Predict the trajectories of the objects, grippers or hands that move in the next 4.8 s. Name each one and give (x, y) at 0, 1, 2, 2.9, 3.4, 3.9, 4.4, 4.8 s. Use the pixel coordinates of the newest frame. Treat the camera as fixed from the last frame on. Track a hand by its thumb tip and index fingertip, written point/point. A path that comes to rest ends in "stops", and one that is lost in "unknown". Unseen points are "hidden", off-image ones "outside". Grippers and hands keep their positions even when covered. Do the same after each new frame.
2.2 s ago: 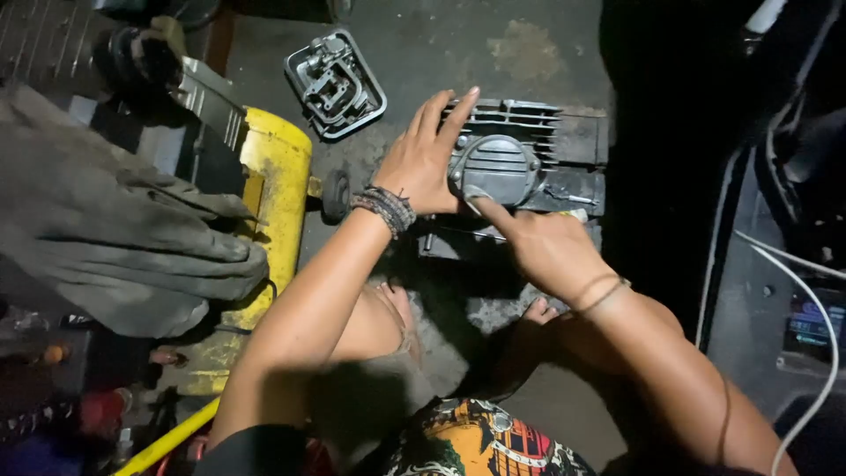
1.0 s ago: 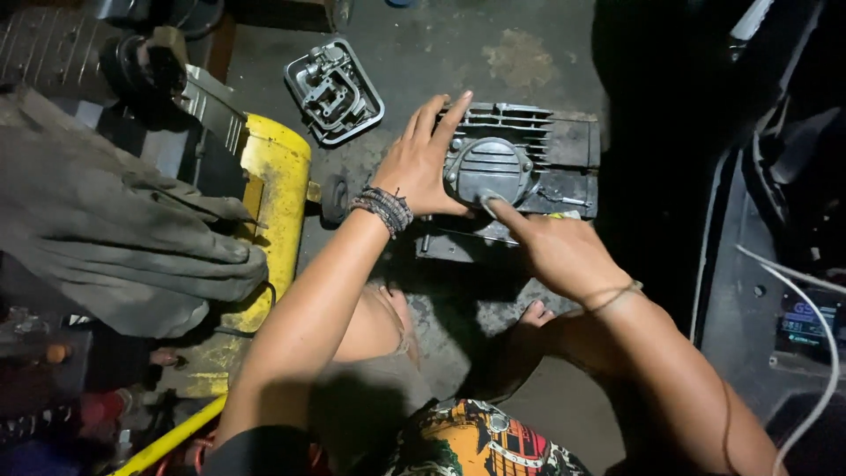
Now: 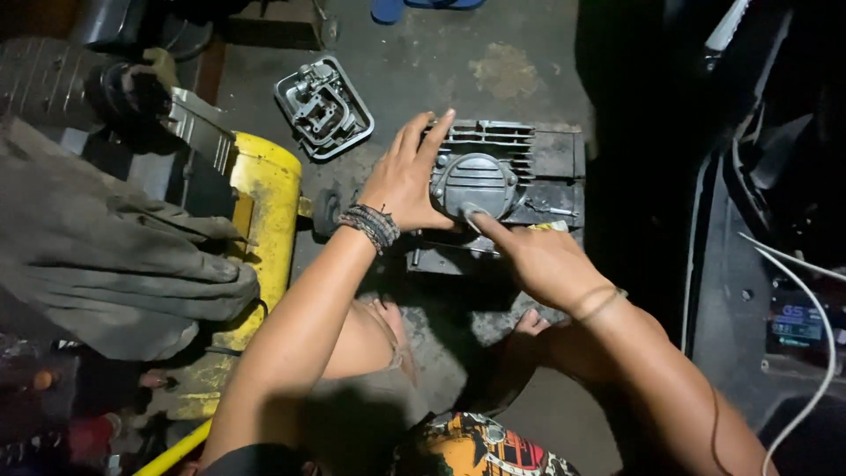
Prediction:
small grey piece of sandpaper: (472, 214) (510, 220) (490, 202) (488, 205) (510, 215) (507, 211) (510, 214) (470, 200)
right hand: (524, 250)/(495, 217) (535, 260)/(512, 224) (520, 240)/(497, 206) (524, 244)/(502, 208) (539, 253)/(516, 215) (537, 250)/(514, 209) (539, 256)/(516, 214) (512, 243)/(482, 203)

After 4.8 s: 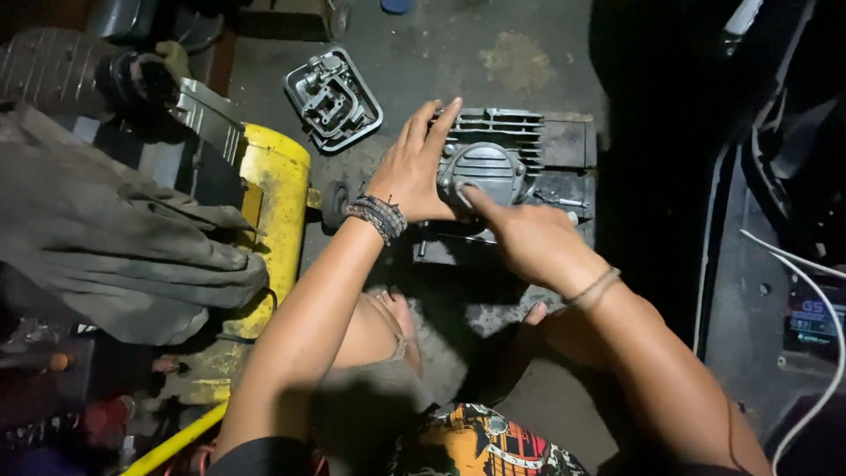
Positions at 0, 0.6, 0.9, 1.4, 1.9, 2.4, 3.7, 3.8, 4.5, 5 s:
small grey piece of sandpaper: (464, 190) (480, 192) (452, 185) (456, 190) (469, 201) (470, 205) (480, 188) (488, 194) (508, 184) (504, 189)
right hand: (506, 231)/(476, 194) (514, 234)/(488, 199) (492, 225)/(461, 191) (495, 226)/(464, 196) (502, 237)/(475, 207) (509, 241)/(479, 214) (509, 229)/(487, 196) (512, 237)/(492, 203) (517, 236)/(508, 193) (516, 237)/(502, 194)

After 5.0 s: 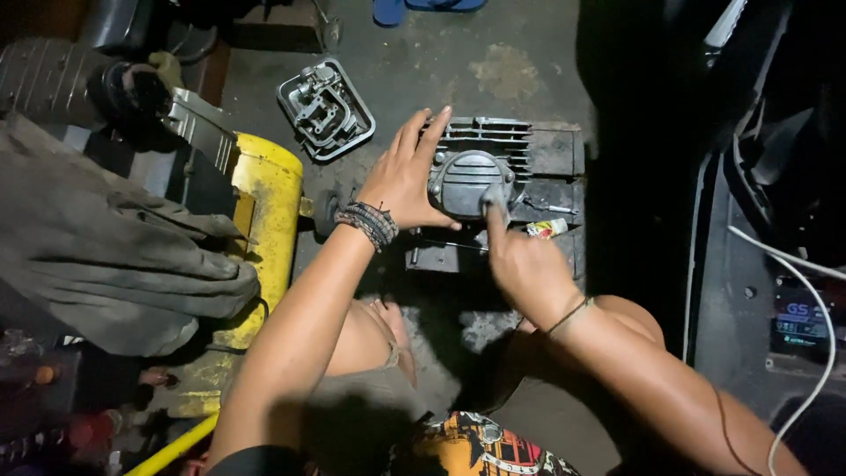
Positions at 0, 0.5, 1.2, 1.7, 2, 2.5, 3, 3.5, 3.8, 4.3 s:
small grey piece of sandpaper: (496, 198) (480, 215) (470, 216) (459, 194) (457, 200) (469, 203) (491, 212) (515, 197) (502, 205) (452, 202)
right hand: (507, 245)/(494, 203) (500, 261)/(482, 221) (490, 260)/(471, 223) (482, 239)/(461, 199) (481, 243)/(459, 205) (491, 248)/(471, 211) (514, 256)/(498, 221) (519, 252)/(516, 212) (514, 258)/(502, 211) (473, 245)/(456, 206)

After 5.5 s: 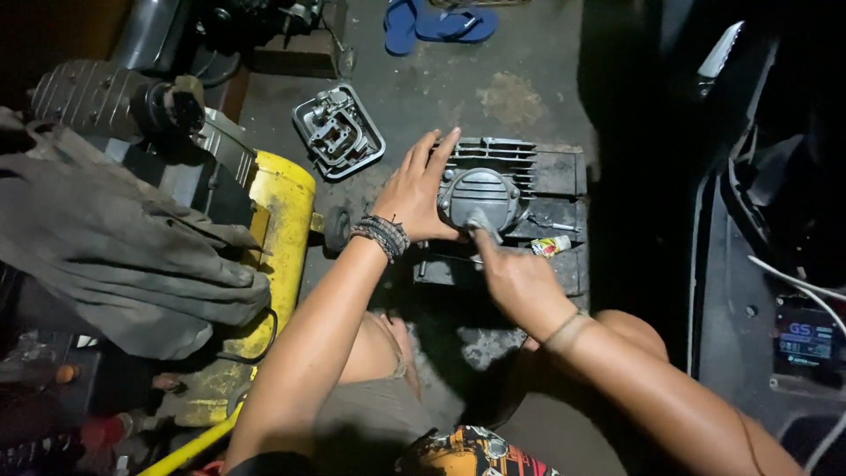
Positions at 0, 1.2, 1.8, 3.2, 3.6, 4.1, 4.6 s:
right hand: (500, 263)/(482, 231) (513, 262)/(486, 230) (514, 267)/(486, 235) (497, 258)/(466, 223) (516, 273)/(488, 242) (514, 262)/(483, 229) (505, 251)/(474, 222)

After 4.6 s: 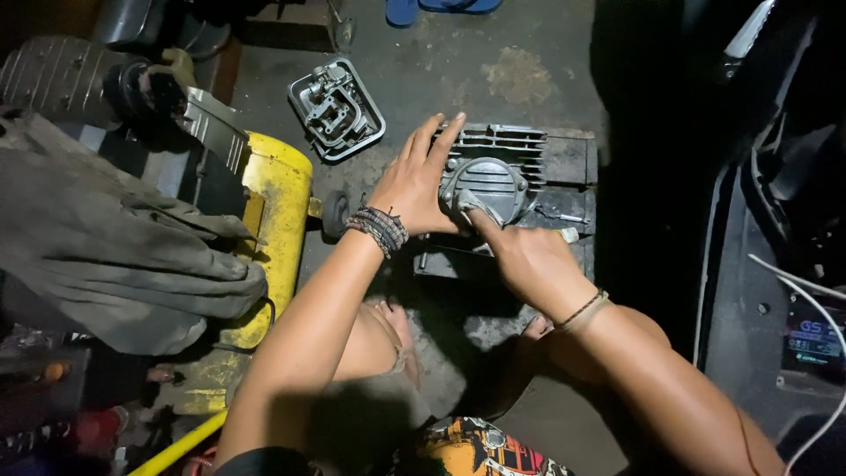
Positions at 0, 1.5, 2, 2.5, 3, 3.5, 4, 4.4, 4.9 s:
small grey piece of sandpaper: (473, 206) (509, 217) (495, 210) (484, 200) (499, 197) (496, 197) (492, 202) (509, 225) (501, 223)
right hand: (507, 244)/(475, 213) (536, 255)/(510, 223) (524, 245)/(498, 217) (518, 238)/(489, 205) (522, 239)/(506, 205) (527, 236)/(502, 198) (521, 244)/(496, 209) (538, 265)/(509, 231) (531, 264)/(503, 230)

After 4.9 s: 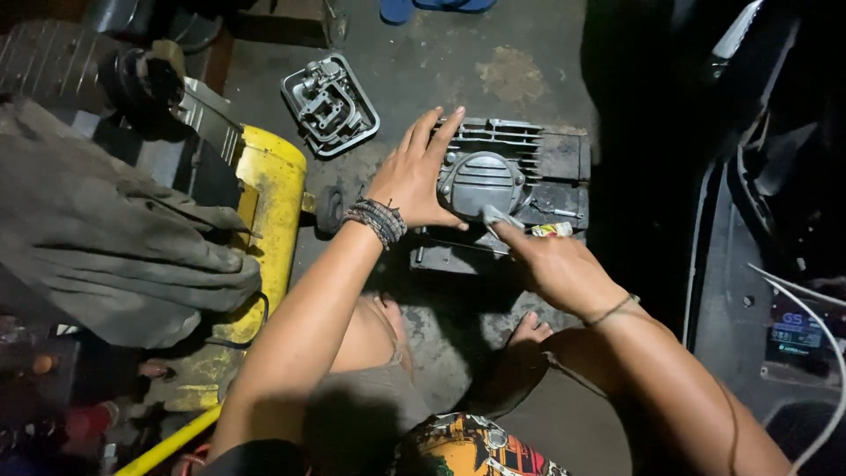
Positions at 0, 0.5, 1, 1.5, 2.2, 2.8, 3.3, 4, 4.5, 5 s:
small grey piece of sandpaper: (497, 219) (487, 214) (473, 209) (464, 204) (482, 223) (474, 214) (486, 215) (467, 199) (489, 207) (495, 220)
right hand: (526, 260)/(499, 226) (513, 253)/(488, 221) (499, 248)/(474, 219) (497, 243)/(468, 214) (513, 259)/(483, 227) (508, 253)/(474, 221) (508, 258)/(486, 228) (496, 241)/(472, 213) (514, 249)/(491, 217) (521, 265)/(498, 233)

